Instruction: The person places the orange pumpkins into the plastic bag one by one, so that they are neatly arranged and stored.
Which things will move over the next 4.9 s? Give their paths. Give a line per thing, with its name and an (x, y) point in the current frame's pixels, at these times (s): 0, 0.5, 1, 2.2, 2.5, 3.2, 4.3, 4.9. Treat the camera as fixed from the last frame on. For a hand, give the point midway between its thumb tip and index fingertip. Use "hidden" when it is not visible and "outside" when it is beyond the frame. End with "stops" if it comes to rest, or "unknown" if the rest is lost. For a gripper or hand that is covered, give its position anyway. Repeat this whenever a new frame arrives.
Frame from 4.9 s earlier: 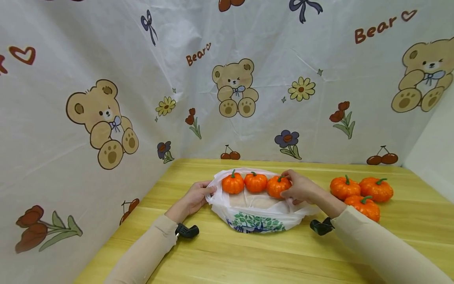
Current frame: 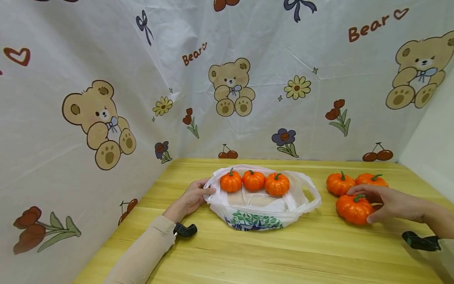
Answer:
small orange pumpkin: (355, 209) (350, 197) (328, 187) (276, 172) (267, 174) (247, 185) (234, 197) (234, 197)
right hand: (362, 206) (360, 194) (337, 185) (282, 172) (272, 173) (251, 184) (240, 198) (240, 196)

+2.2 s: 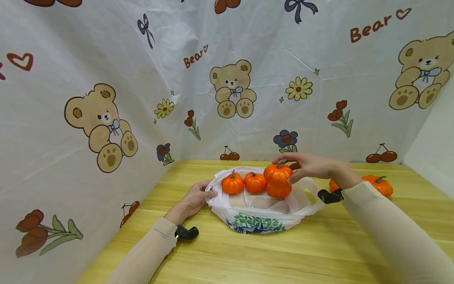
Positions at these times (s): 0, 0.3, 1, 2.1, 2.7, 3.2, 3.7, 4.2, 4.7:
small orange pumpkin: (278, 174) (269, 176) (248, 187) (235, 199) stops
right hand: (284, 174) (274, 175) (252, 186) (241, 200) (242, 198) (248, 193) (264, 187) (290, 186) (319, 184)

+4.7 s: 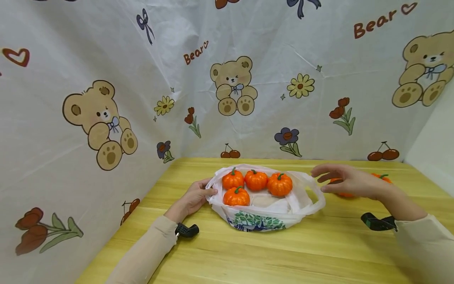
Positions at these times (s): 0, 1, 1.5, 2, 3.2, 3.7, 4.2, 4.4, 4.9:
small orange pumpkin: (382, 179) (382, 179) (382, 179) (382, 179) (377, 186) (379, 183) (380, 176) (377, 171) (357, 163)
right hand: (320, 183) (377, 167) (385, 163) (382, 169) (377, 180) (382, 178) (382, 172) (379, 168) (362, 161)

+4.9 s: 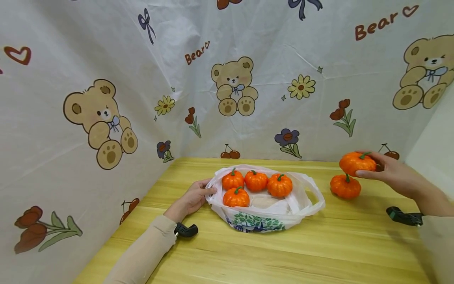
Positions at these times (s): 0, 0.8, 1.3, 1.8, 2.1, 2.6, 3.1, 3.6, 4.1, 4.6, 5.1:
small orange pumpkin: (358, 165) (321, 166) (301, 171) (281, 174) (273, 178) (265, 186) (260, 194) (260, 197) stops
right hand: (362, 163) (323, 166) (303, 170) (283, 174) (276, 179) (268, 188) (263, 195) (263, 199) (261, 199) (264, 193) (273, 184)

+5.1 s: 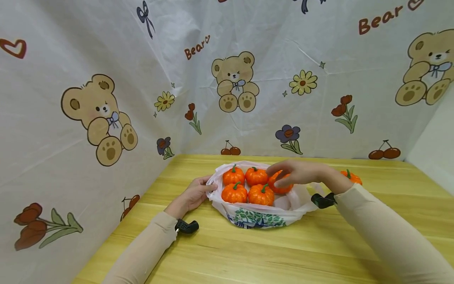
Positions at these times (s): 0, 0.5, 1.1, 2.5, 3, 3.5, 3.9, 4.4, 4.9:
small orange pumpkin: (351, 177) (351, 177) (351, 177) (351, 177) (349, 186) (348, 185) (349, 179) (345, 173) (342, 174)
right hand: (274, 181) (295, 174) (324, 172) (353, 171) (346, 179) (345, 179) (344, 173) (340, 167) (330, 166)

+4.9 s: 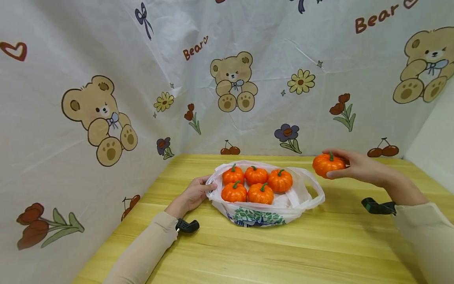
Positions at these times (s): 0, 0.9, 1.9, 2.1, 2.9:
small orange pumpkin: (328, 166) (302, 173) (289, 191) (288, 192) hidden
right hand: (328, 164) (302, 174) (293, 192) (292, 193) unknown

